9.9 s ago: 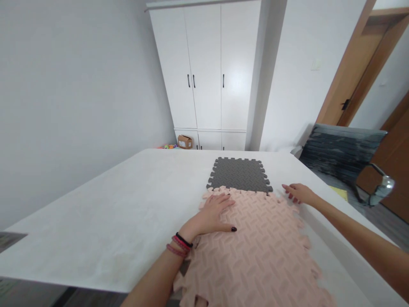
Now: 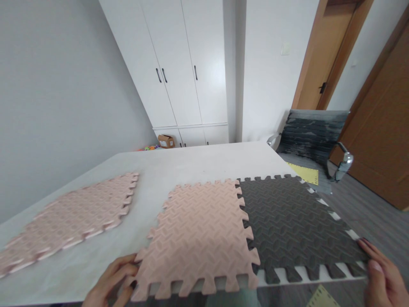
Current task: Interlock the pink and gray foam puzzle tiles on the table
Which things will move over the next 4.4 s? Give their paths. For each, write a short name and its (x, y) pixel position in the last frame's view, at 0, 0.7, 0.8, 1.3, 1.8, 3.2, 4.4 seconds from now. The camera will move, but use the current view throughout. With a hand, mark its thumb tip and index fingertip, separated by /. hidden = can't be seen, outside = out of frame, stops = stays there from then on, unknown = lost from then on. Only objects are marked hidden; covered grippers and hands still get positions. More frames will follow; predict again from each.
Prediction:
right hand: (371, 265)/(363, 245) (371, 265)/(362, 245) (371, 264)/(362, 244) (373, 264)/(362, 244) (367, 249)/(358, 239) (246, 188)/(245, 179) (235, 190)/(234, 182)

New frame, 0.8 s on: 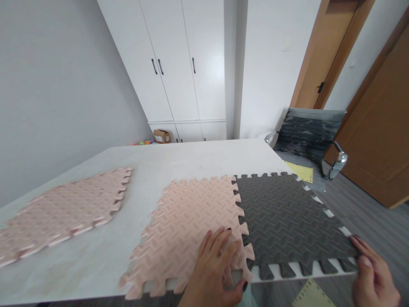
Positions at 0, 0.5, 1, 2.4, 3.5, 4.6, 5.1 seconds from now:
left hand: (231, 282)/(240, 245) (238, 280)/(245, 247) (244, 262)/(248, 249) (238, 261)/(245, 250) (239, 262)/(245, 249) (225, 294)/(234, 263) unknown
right hand: (362, 260)/(353, 241) (364, 260)/(354, 241) (358, 246)/(350, 236) (243, 185)/(242, 176) (231, 187)/(230, 179) unknown

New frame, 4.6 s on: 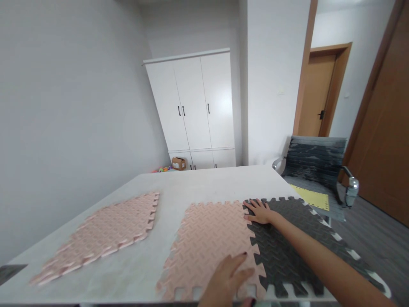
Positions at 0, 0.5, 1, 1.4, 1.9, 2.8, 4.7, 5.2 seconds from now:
pink foam puzzle tile: (110, 229) (107, 226) (105, 223) (202, 180) (235, 193) (264, 179) (260, 184) (262, 184)

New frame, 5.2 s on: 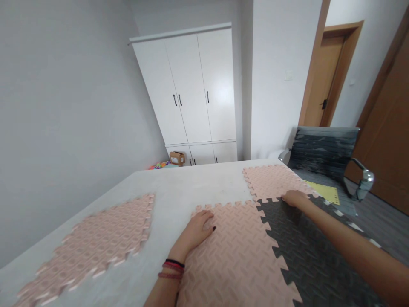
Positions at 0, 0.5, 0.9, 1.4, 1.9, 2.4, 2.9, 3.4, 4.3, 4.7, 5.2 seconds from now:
pink foam puzzle tile: (102, 239) (102, 239) (102, 239) (102, 239) (109, 233) (231, 172) (231, 186) (225, 186) stops
left hand: (213, 228)/(215, 216) (212, 228)/(214, 216) (213, 227)/(216, 217) (162, 239)/(156, 240) (148, 228)/(141, 237) (204, 198)/(205, 196) (203, 205)/(203, 203) (198, 203)/(201, 203) (211, 214)/(214, 204) (214, 211)/(216, 208) (217, 212)/(217, 205)

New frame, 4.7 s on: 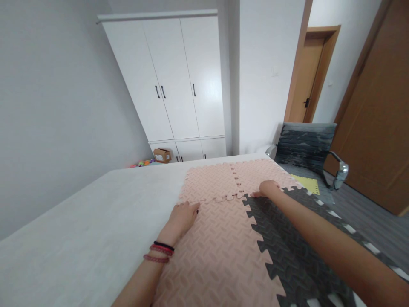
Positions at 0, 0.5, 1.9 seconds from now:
left hand: (196, 210)/(199, 206) (199, 211)/(200, 203) (184, 204)/(181, 201)
right hand: (250, 196)/(265, 191) (227, 199)/(225, 194) (292, 182)/(292, 179)

